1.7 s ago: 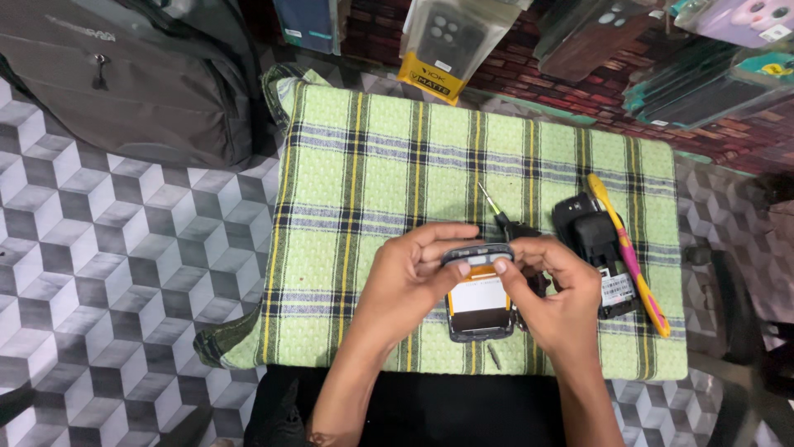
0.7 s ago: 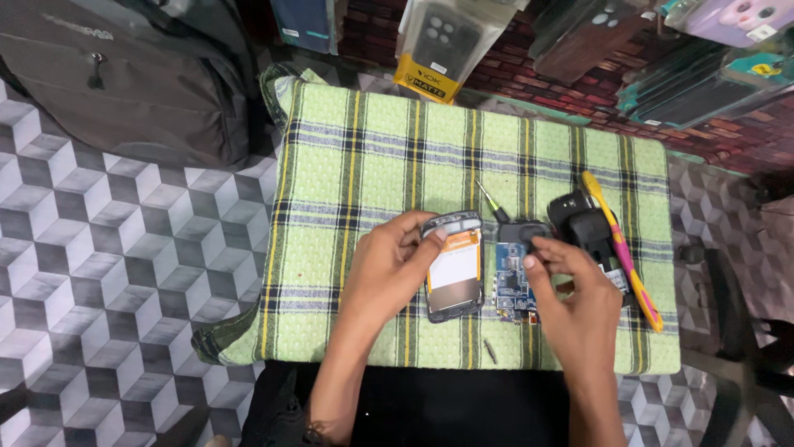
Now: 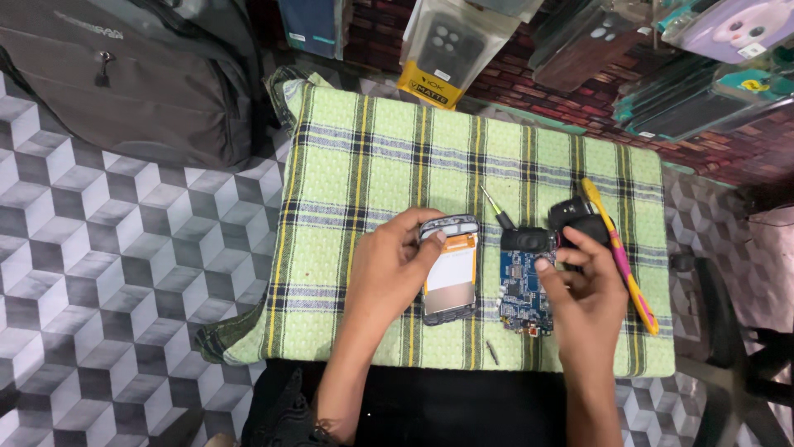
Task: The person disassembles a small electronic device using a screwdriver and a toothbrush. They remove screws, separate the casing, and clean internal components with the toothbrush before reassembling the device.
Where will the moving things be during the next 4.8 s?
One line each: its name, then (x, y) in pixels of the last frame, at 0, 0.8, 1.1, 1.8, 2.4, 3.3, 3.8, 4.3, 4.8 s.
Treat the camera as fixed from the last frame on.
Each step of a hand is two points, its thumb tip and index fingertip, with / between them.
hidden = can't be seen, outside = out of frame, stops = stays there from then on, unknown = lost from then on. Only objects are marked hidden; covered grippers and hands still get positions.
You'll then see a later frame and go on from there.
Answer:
phone front housing with screen: (449, 269) (442, 273) (455, 271) (455, 266) (457, 267) (464, 265) (460, 255) (457, 257) (461, 262)
blue circuit board: (525, 282) (475, 284) (463, 274) (458, 267) (459, 268) (464, 268) (460, 259) (457, 259) (461, 264)
left hand: (443, 234)/(442, 219) (439, 224)/(443, 224) (435, 221)/(445, 221) (446, 233)/(448, 216) (445, 236)/(451, 215) (443, 294)/(434, 191) (431, 273)/(438, 193) (429, 275)/(435, 198) (418, 280)/(438, 200)
right hand: (541, 265)/(569, 233) (494, 271)/(520, 231) (480, 261)/(506, 225) (469, 256)/(500, 232) (473, 255)/(491, 241) (473, 253)/(500, 223) (440, 300)/(502, 216) (435, 300)/(494, 215) (441, 289)/(494, 214)

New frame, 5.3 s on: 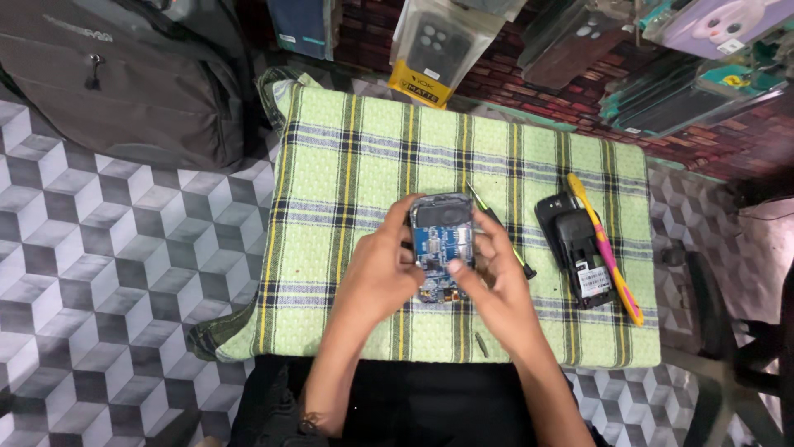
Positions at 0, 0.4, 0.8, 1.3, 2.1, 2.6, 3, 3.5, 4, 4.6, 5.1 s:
phone front housing with screen: (442, 248) (437, 257) (436, 255) (431, 258) stops
blue circuit board: (442, 251) (437, 260) (435, 258) (432, 261) stops
yellow and pink toothbrush: (605, 250) (605, 250) (612, 252) (605, 245) (489, 323) (472, 357) (490, 354) (508, 360) (465, 362) (513, 342) (518, 342)
left hand: (418, 271)/(421, 192) (416, 268)/(416, 199) (420, 264)/(414, 199) (410, 243)/(408, 204) (401, 241)/(400, 208) stops
right hand: (453, 264)/(473, 210) (500, 245)/(500, 227) (607, 255)/(630, 239) (592, 258)/(605, 239) (502, 333)/(495, 321) (475, 364)/(483, 339) (490, 366)/(501, 341) (505, 370)/(511, 346) (471, 364)/(474, 345) (483, 351)/(514, 315) (503, 343)/(528, 308)

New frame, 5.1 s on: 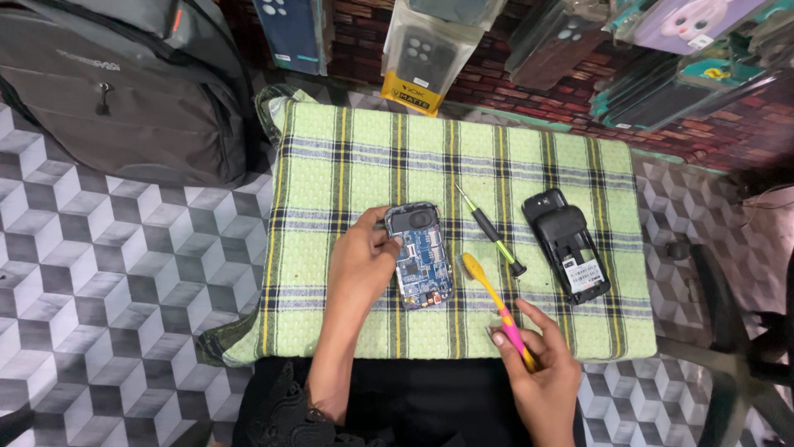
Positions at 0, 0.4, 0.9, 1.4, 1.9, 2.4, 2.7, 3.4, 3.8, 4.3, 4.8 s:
yellow and pink toothbrush: (511, 333) (506, 332) (500, 333) (554, 280) (470, 310) (463, 310) (478, 305) (622, 242) (610, 249) stops
small dark narrow piece: (491, 335) (486, 334) (482, 333) (537, 280) (530, 276) stops
left hand: (394, 242)/(393, 212) (395, 243)/(393, 211) (396, 244)/(395, 211) (395, 247)/(394, 213) (394, 242)/(392, 209) (395, 242)/(394, 211) (394, 244)/(393, 212) (396, 246)/(398, 211) (400, 246)/(398, 211) (404, 234)/(398, 211) (401, 226)/(395, 213)
right hand: (498, 336)/(521, 301) (494, 339)/(525, 300) (489, 342)/(522, 304) (539, 288)/(556, 275) (475, 317)/(483, 298) (463, 310)/(471, 294) (481, 309)/(480, 294) (613, 244)/(624, 236) (595, 247)/(611, 235) (534, 265)/(595, 221) (524, 257)/(586, 211)

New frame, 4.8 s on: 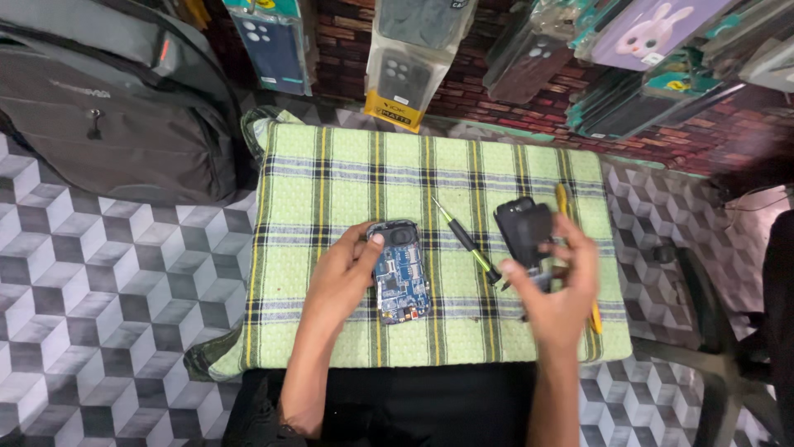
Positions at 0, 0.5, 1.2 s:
phone front housing with screen: (399, 272) (383, 273) (392, 277)
black phone rear housing with white label: (536, 255) (389, 271) (391, 275)
right hand: (499, 264)/(556, 217) (362, 296)/(406, 238) (412, 278)/(422, 239)

